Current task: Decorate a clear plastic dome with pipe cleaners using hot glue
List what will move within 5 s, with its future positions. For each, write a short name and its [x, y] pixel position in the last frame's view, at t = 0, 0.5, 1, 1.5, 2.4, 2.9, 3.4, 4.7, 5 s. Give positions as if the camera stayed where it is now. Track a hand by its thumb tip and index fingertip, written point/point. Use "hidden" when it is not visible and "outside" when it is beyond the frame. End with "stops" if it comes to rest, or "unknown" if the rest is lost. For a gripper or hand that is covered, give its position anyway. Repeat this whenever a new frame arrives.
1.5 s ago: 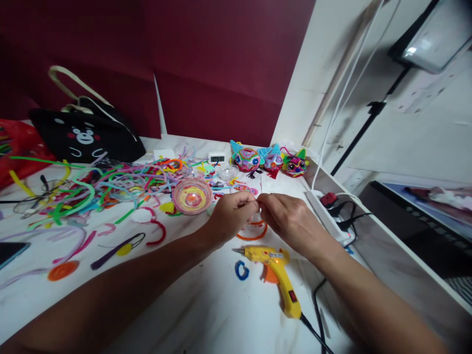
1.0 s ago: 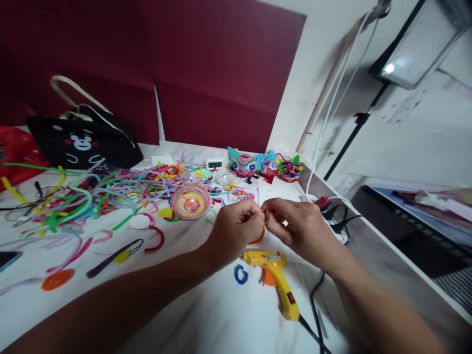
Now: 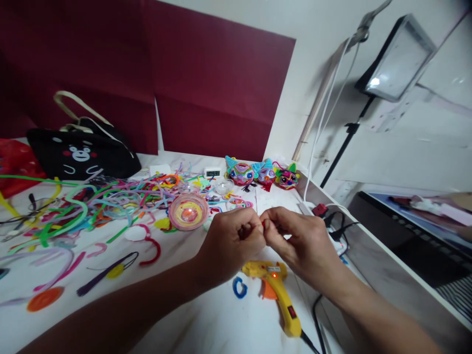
short red pipe cleaner piece: [263, 227] [278, 205] [272, 209] [281, 198] [277, 204] [271, 214] [281, 251] hidden hidden
short orange pipe cleaner piece: hidden hidden hidden hidden hidden hidden hidden [260, 257] [258, 239]
left hand: [255, 230]/[252, 241] [261, 233]/[260, 244] [237, 175]/[237, 181] [215, 176]/[214, 179] [215, 173]/[212, 174] [250, 188]/[245, 188] [253, 237]/[260, 227] [255, 266]/[253, 280] [255, 248]/[253, 257]
right hand: [266, 226]/[264, 237] [281, 205]/[276, 212] [279, 207]/[277, 214] [288, 197]/[283, 203] [283, 201]/[279, 209] [274, 212]/[268, 214] [287, 246]/[278, 250] [256, 276]/[260, 274] [258, 257]/[258, 254]

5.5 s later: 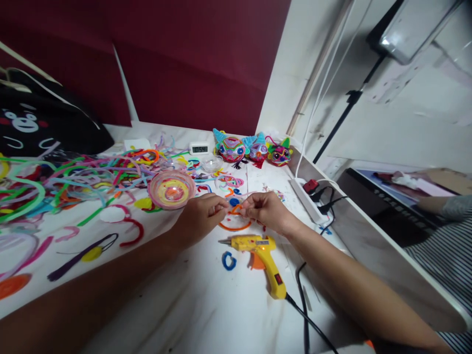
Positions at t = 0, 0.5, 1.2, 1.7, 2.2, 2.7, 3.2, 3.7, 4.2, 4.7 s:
left hand: [227, 210]/[228, 210] [226, 213]/[233, 209] [228, 215]/[233, 210] [228, 214]/[232, 211] [228, 214]/[232, 209] [226, 214]/[230, 208] [222, 210]/[227, 203] [226, 217]/[227, 190] [229, 219]/[232, 192] [229, 205]/[234, 190]
right hand: [241, 215]/[242, 211] [243, 213]/[240, 213] [247, 215]/[239, 213] [243, 219]/[238, 213] [243, 216]/[238, 212] [249, 212]/[242, 209] [254, 209]/[247, 208] [266, 198]/[261, 198] [276, 260]/[272, 255] [266, 269]/[267, 253]

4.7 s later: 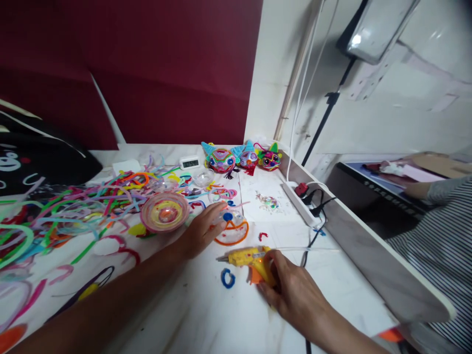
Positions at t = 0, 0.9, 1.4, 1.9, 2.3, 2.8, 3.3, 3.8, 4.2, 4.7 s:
yellow hot glue gun: [258, 262] [258, 270] [251, 274] stops
left hand: [223, 222]/[227, 205] [216, 223]/[221, 208] [214, 223]/[219, 208] [221, 232]/[226, 209] [222, 232]/[227, 210] [222, 232]/[228, 212] [222, 232]/[226, 218] stops
right hand: [265, 283]/[265, 266] [265, 285]/[273, 276] [258, 289]/[263, 274] [245, 223]/[241, 222] [231, 215]/[232, 217] [231, 216]/[233, 218] [231, 216]/[233, 217] [231, 214]/[233, 217] [235, 215]/[232, 214] [234, 222]/[230, 219]

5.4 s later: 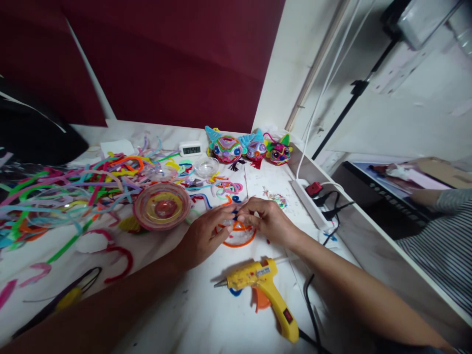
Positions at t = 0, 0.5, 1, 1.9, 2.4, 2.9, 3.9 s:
yellow hot glue gun: [263, 281] [263, 281] [262, 281] [271, 279] [306, 268] [309, 259] [335, 241]
blue pipe cleaner loop: [235, 291] [235, 291] [235, 291] [235, 291] [250, 268] [265, 244] [277, 341]
left hand: [230, 227]/[236, 219] [229, 226]/[238, 214] [228, 227]/[240, 218] [228, 227]/[241, 219] [230, 227]/[240, 218] [237, 242]/[243, 227] [241, 240]/[245, 242]
right hand: [241, 217]/[239, 219] [277, 250]/[269, 252] [273, 311]/[282, 312] [284, 306]/[282, 303] [299, 303]/[306, 285] [317, 298]/[311, 285] [328, 263]/[321, 256]

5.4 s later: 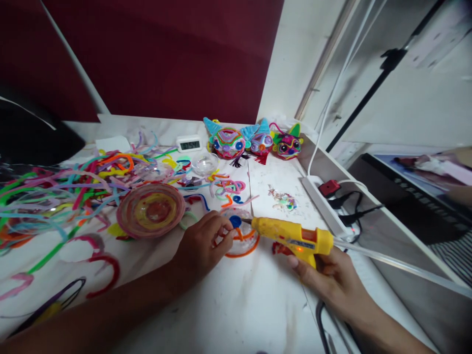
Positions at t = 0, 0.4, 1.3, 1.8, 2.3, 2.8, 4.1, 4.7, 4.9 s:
yellow hot glue gun: [299, 241] [296, 250] [288, 255] [301, 258] [302, 270] [292, 261] [279, 268] [278, 271] [278, 272]
short orange pipe cleaner piece: [237, 233] [232, 236] [232, 235] [228, 234] [229, 236] [218, 218] [225, 223] stops
left hand: [229, 231]/[230, 233] [224, 234]/[224, 236] [224, 233]/[225, 237] [225, 228]/[222, 234] [236, 234]/[231, 235] [221, 219]/[217, 218] [222, 224]/[216, 216] stops
right hand: [288, 264]/[280, 248] [289, 274]/[281, 258] [288, 273]/[277, 255] [293, 279]/[284, 255] [293, 285]/[287, 259] [290, 277]/[284, 255] [284, 280]/[274, 257] [290, 283]/[273, 255] [289, 285]/[273, 257]

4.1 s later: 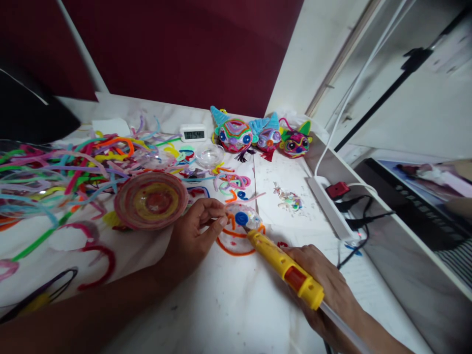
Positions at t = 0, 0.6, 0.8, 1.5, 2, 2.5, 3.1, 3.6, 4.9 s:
right hand: [292, 282]/[283, 258] [299, 286]/[282, 256] [297, 289]/[282, 258] [296, 289]/[281, 259] [294, 286]/[283, 259] [293, 282]/[284, 259] [295, 282]/[285, 260] [297, 282]/[286, 260] [300, 289]/[283, 263]

